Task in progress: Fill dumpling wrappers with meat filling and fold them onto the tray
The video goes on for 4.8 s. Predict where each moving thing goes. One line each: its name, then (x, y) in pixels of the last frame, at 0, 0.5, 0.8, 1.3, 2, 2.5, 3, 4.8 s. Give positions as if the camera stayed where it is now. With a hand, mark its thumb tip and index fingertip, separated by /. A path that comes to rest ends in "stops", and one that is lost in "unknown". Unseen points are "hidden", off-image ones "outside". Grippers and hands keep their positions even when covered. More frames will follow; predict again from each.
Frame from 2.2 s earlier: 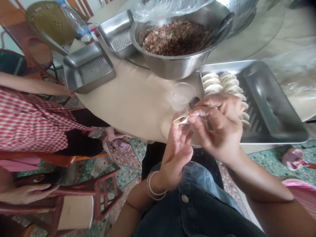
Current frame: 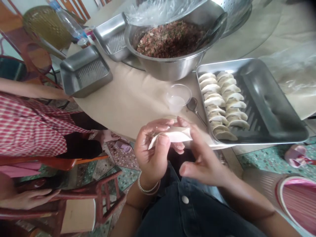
white folded dumpling: (173, 135) (175, 134) (175, 135) (170, 132) (173, 132) (171, 134) (173, 131) (243, 130)
left hand: (164, 136)/(168, 131) (171, 130)/(175, 128) (172, 133)/(167, 117) (163, 125)/(169, 124) (163, 132)/(174, 130) (161, 139)/(167, 123) (162, 123)/(175, 118) (153, 128)/(155, 115)

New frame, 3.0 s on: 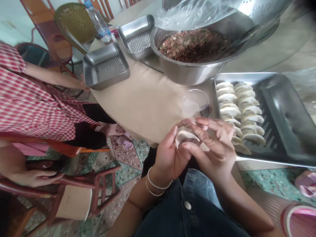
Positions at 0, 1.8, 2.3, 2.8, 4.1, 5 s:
white folded dumpling: (187, 136) (262, 147) (255, 142) hidden (262, 152) (262, 152)
left hand: (177, 126)/(191, 123) (169, 130)/(172, 118) (173, 127)/(173, 118) (181, 130)/(180, 123) (173, 134)/(175, 129) (182, 148)/(188, 146)
right hand: (186, 143)/(191, 128) (271, 146)/(270, 145) (262, 141)/(259, 143) (248, 145)/(250, 140) (187, 132)/(183, 128) (185, 154)/(180, 149)

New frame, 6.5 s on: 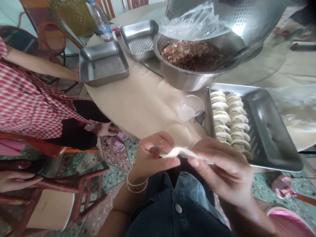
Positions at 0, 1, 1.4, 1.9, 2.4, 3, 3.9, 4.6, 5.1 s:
round dumpling wrapper: (182, 153) (175, 137) (175, 137) (173, 137) (173, 137) (172, 134) (175, 125) (176, 131) (183, 134)
long metal spoon: (233, 57) (211, 45) (197, 32) (192, 39) (192, 33) (232, 23) (232, 97) (235, 143) (208, 90)
dollop of meat filling: hidden hidden hidden hidden hidden (197, 33) (177, 111) (175, 126) (182, 133)
left hand: (181, 160)/(176, 156) (160, 129)/(173, 121) (164, 129)/(171, 117) (159, 129)/(170, 118) (159, 129)/(170, 119) (159, 126)/(169, 116) (159, 115)/(175, 106) (162, 118)/(180, 109) (167, 122)/(188, 118)
right hand: (190, 162)/(186, 154) (213, 50)/(218, 58) (207, 15)/(204, 32) (197, 23)/(194, 38) (200, 12)/(196, 29) outside/(252, 9) (260, 89)/(254, 90) (255, 165)/(258, 157) unknown

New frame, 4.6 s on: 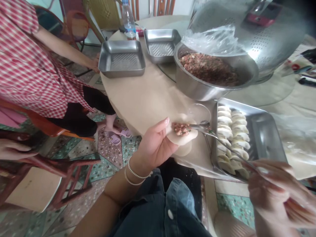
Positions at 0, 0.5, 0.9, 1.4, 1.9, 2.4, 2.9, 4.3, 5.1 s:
round dumpling wrapper: (181, 134) (188, 137) (193, 144) (201, 146) (187, 142) (188, 137) (190, 140) (183, 140) (185, 141)
long metal spoon: (237, 155) (218, 102) (207, 73) (212, 73) stops
dollop of meat filling: (181, 129) (187, 136) (191, 143) (200, 147) (185, 141) (188, 136) (190, 139) (183, 140) (185, 141)
left hand: (170, 119)/(189, 114) (175, 123)/(196, 123) (179, 129)/(204, 131) (190, 130)/(211, 132) (175, 128)/(192, 126) (177, 125)/(195, 119) (178, 125)/(201, 123) (171, 126)/(191, 127) (169, 124)/(196, 124)

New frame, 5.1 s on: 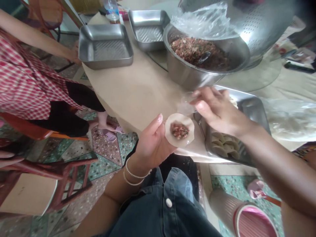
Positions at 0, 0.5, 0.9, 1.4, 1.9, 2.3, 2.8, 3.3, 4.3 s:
round dumpling wrapper: (180, 130) (182, 129) (183, 130) (186, 134) (191, 136) (193, 140) (196, 126) (193, 128) (189, 130)
dollop of meat filling: (180, 130) (182, 130) (183, 130) (185, 134) (191, 139) hidden hidden hidden hidden
left hand: (163, 115)/(190, 113) (165, 114)/(191, 111) (165, 113)/(192, 116) (168, 117)/(195, 119) (175, 119)/(200, 123) (182, 128)/(203, 131) (177, 122)/(194, 120) (180, 130)/(195, 121) (202, 152)/(192, 116)
right hand: (196, 111)/(189, 102) (201, 155)/(189, 119) (189, 186)/(184, 158) (211, 171)/(207, 163) (196, 151)/(194, 149) (197, 140)/(203, 134) (202, 132)/(206, 129) (194, 130)/(197, 126) (192, 134)/(191, 130)

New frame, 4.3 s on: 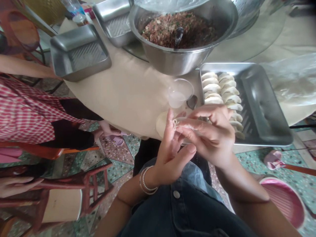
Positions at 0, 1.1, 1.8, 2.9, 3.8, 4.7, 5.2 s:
round dumpling wrapper: (176, 124) (169, 137) (178, 126) (168, 125) (172, 131) (199, 137) (264, 120)
left hand: (194, 145)/(176, 108) (186, 137)/(187, 123) (171, 126)/(173, 123) (165, 122)/(170, 124) (163, 119)/(173, 118) (167, 129)/(190, 120) (161, 115)/(163, 108)
right hand: (181, 127)/(179, 124) (173, 137)/(170, 132) (163, 161)/(176, 110) (161, 161)/(176, 117) (174, 138)/(176, 129) (202, 142)/(203, 139) (276, 122)/(270, 116)

